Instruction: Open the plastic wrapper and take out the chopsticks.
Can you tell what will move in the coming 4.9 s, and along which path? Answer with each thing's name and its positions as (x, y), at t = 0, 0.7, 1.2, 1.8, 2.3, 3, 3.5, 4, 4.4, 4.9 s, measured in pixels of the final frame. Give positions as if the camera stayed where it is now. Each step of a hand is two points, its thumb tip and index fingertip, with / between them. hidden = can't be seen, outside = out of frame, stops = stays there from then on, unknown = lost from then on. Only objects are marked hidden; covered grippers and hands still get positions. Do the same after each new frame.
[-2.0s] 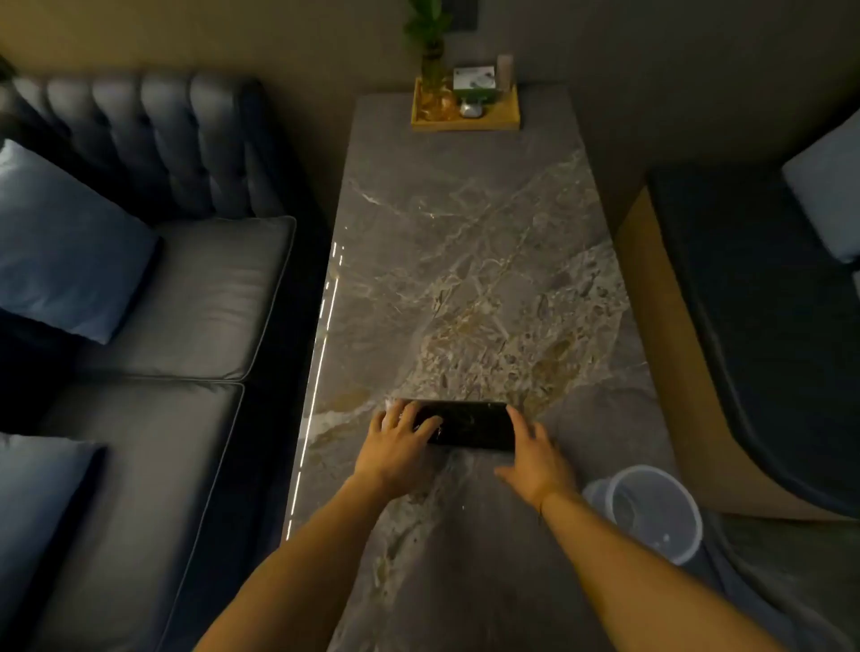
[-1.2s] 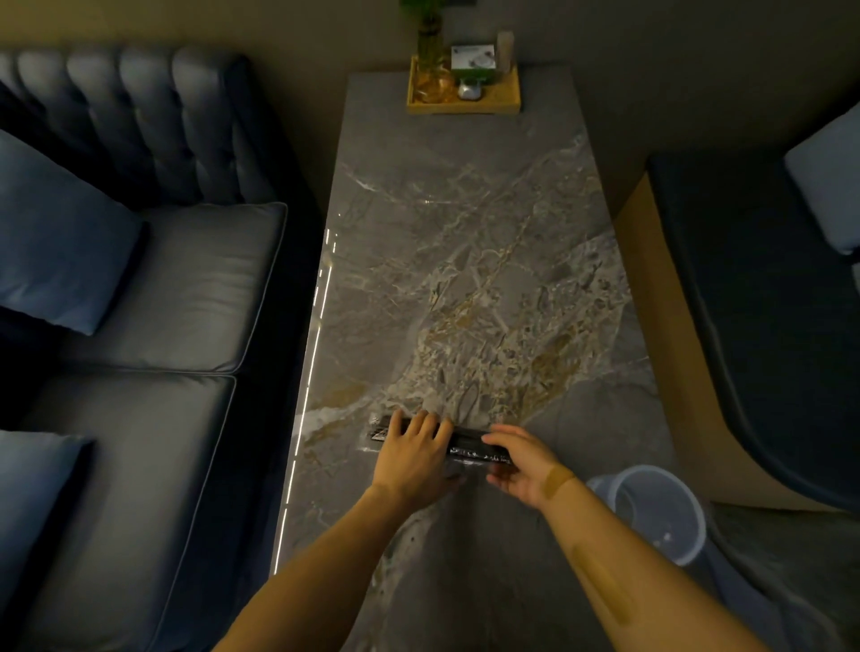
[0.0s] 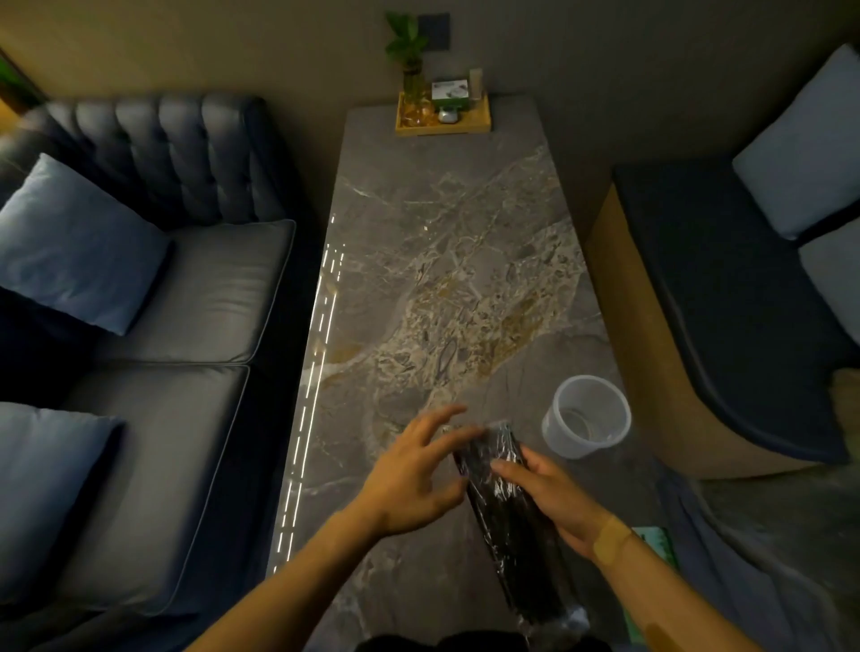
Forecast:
bundle of black chopsticks: (515, 531) (511, 518) (501, 519) (475, 532) (467, 539) (465, 507) (450, 491) (465, 437) (453, 463) (459, 465)
clear plastic wrapper: (517, 527) (508, 508) (497, 499) (474, 511) (481, 530) (476, 504) (468, 490) (478, 459) (471, 469) (469, 475)
left hand: (473, 478)/(483, 418) (441, 390)/(450, 399) (446, 413)/(455, 414) (452, 447)/(452, 448) (457, 448)/(465, 452) (449, 428)/(456, 434) (447, 412)/(449, 414) (456, 389)/(447, 369) (476, 430)/(473, 407) (473, 435)/(477, 427)
right hand: (489, 464)/(479, 444) (494, 529)/(476, 451) (485, 531)/(469, 457) (457, 501)/(471, 460) (447, 476)/(467, 433) (510, 421)/(500, 417) (521, 436)/(512, 423) (497, 415)/(493, 410) (475, 418)/(477, 417) (468, 431)/(486, 434)

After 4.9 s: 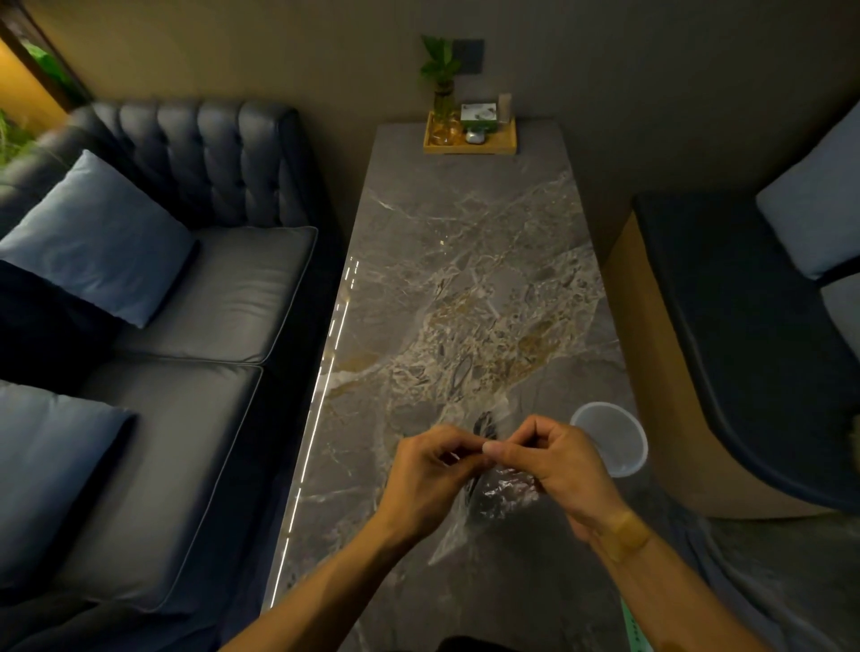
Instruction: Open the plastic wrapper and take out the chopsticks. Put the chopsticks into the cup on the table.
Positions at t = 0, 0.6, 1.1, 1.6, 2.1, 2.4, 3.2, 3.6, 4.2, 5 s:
bundle of black chopsticks: (476, 484) (487, 457) (474, 454) (468, 449) (480, 432) (471, 430) (490, 411) (511, 403) (548, 404) (606, 448)
clear plastic wrapper: (485, 495) (484, 478) (462, 477) (443, 451) (453, 426) (462, 417) (538, 414) (555, 403) (578, 381) (641, 357)
left hand: (491, 454)/(495, 446) (440, 434)/(442, 428) (437, 421)/(443, 417) (423, 513)/(416, 473) (394, 475)/(395, 476) (381, 431)/(382, 426) (428, 369)/(430, 359) (471, 339)/(479, 330) (541, 304)/(554, 299) (700, 256)/(713, 249)
right hand: (486, 450)/(503, 455) (540, 424)/(556, 445) (484, 452)/(493, 439) (472, 409)/(472, 406) (506, 375)/(508, 374) (567, 373)/(567, 369) (658, 418)/(654, 401) (663, 422)/(658, 407) (669, 432)/(662, 416) (669, 445)/(660, 430)

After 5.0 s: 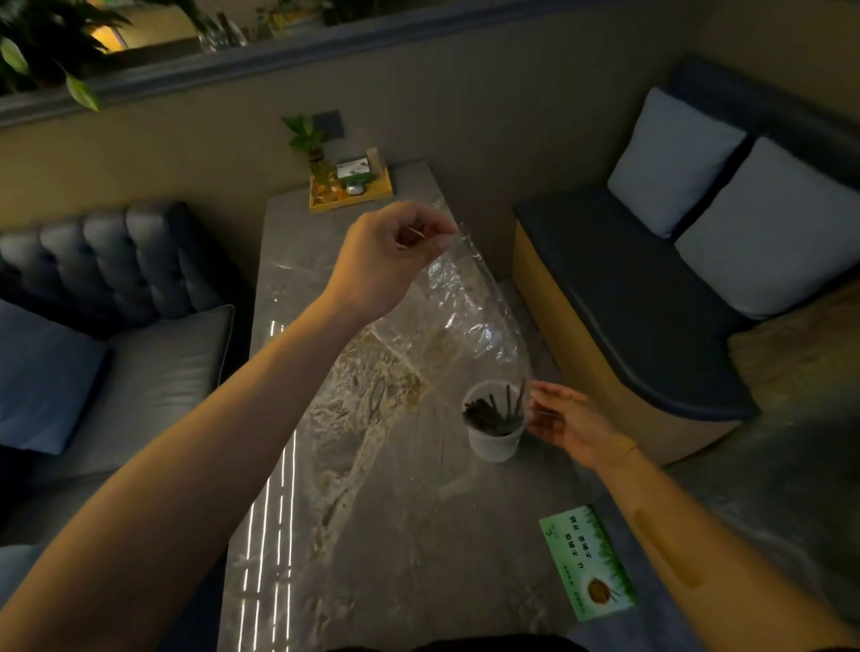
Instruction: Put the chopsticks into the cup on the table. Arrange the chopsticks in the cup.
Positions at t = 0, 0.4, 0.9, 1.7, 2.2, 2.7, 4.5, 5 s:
clear plastic wrapper: (454, 327) (422, 298) (280, 381) (326, 559) (343, 573) stops
left hand: (446, 238)/(451, 231) (376, 221)/(377, 207) (154, 347)/(147, 337) (225, 559)/(222, 563) (252, 560)/(249, 564) (268, 544)/(263, 531) (531, 399)/(486, 351) (516, 391)/(504, 363)
right hand: (532, 397)/(527, 387) (526, 376)/(520, 366) (423, 377)/(416, 365) (405, 501)/(406, 478) (425, 512)/(422, 500) (444, 513)/(452, 489) (480, 411)/(475, 387) (487, 415)/(483, 376)

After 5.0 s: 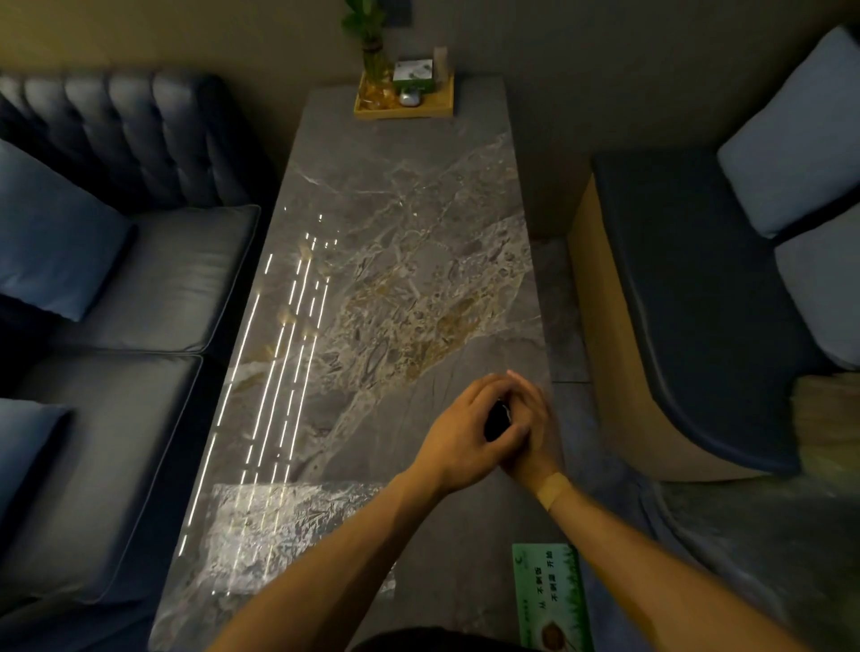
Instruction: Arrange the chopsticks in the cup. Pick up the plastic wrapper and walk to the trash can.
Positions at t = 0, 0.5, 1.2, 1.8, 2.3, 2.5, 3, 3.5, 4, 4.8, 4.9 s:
bundle of black chopsticks: (497, 419) (501, 416) (477, 417) stops
clear plastic wrapper: (293, 535) (293, 535) (293, 535) (293, 535) (293, 535) (293, 535) (293, 535) (293, 535) (293, 535) (304, 546) (312, 551)
left hand: (524, 424)/(520, 382) (525, 411)/(520, 378) (498, 423)/(479, 368) (453, 481)/(424, 425) (383, 580)/(374, 547) (333, 611)/(326, 576) (226, 601)/(229, 568) (205, 518)/(215, 487) (229, 509)/(241, 467) (232, 500)/(232, 497) (238, 497)/(236, 497)
right hand: (484, 428)/(492, 382) (492, 417)/(499, 384) (462, 445)/(489, 378) (511, 477)/(548, 409) (546, 560)/(549, 529) (521, 567)/(526, 540) (420, 548)/(429, 517) (346, 531)/(386, 476) (361, 534)/(386, 500) (394, 543)/(394, 536) (400, 545)/(400, 531)

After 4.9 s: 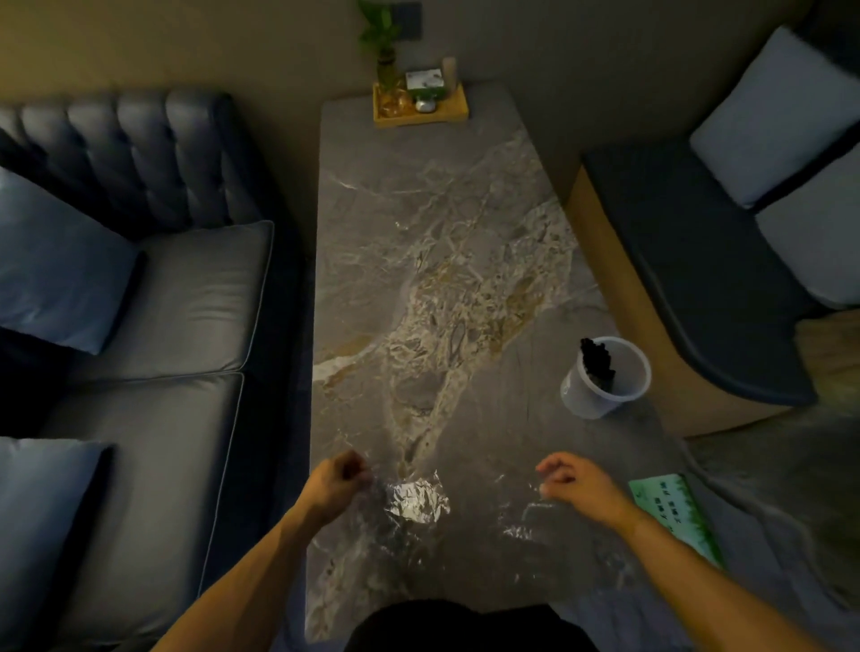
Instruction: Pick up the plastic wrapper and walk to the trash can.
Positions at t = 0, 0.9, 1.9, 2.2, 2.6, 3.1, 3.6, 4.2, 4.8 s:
clear plastic wrapper: (460, 514) (633, 570) outside outside outside outside outside outside outside
left hand: (370, 478)/(367, 479) (513, 518)/(511, 520) outside outside outside outside outside outside outside
right hand: (541, 493)/(540, 480) (640, 631)/(643, 618) outside outside outside outside outside unknown

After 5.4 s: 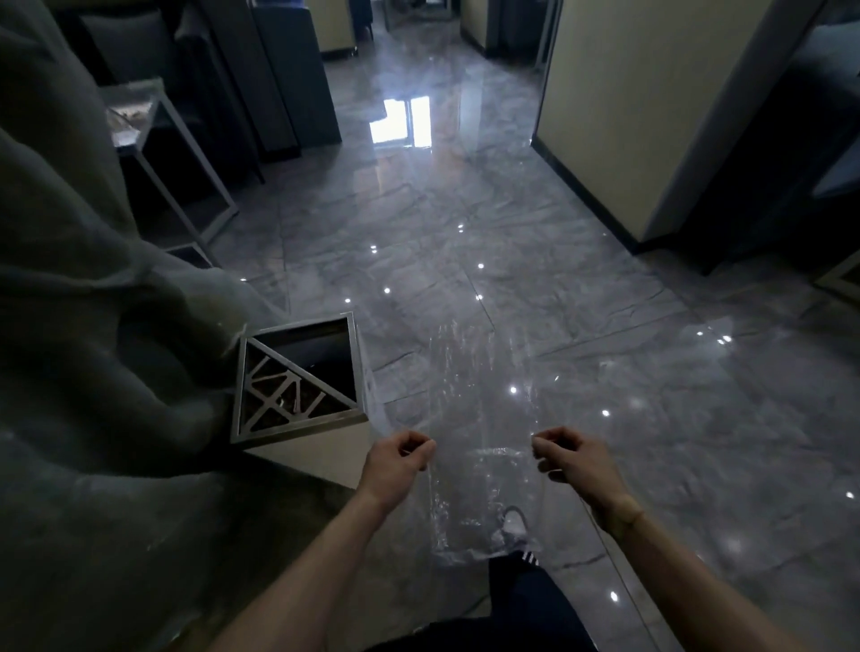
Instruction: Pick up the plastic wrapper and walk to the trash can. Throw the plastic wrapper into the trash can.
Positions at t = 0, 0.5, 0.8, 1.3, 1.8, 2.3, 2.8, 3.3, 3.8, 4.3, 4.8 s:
clear plastic wrapper: (484, 444) (522, 337) (496, 303) (422, 257) (335, 278) (328, 288) (371, 297) (334, 308) (337, 322) (343, 330) (349, 342)
left hand: (432, 443)/(434, 447) (477, 344)/(481, 345) (457, 316)/(460, 316) (393, 283)/(393, 280) (329, 308)/(330, 303) (330, 315)/(319, 320) (371, 329)/(367, 320) (351, 343)/(340, 342) (356, 345)/(337, 355) (346, 349)/(346, 349) (361, 358)/(349, 363)
right hand: (537, 442)/(533, 443) (566, 326)/(563, 329) (536, 290)/(533, 294) (451, 234)/(448, 237) (351, 244)/(349, 247) (321, 258)/(320, 261) (346, 282)/(341, 285) (343, 277)/(320, 286) (328, 300)/(324, 307) (340, 316)/(326, 326) (351, 322)/(333, 335)

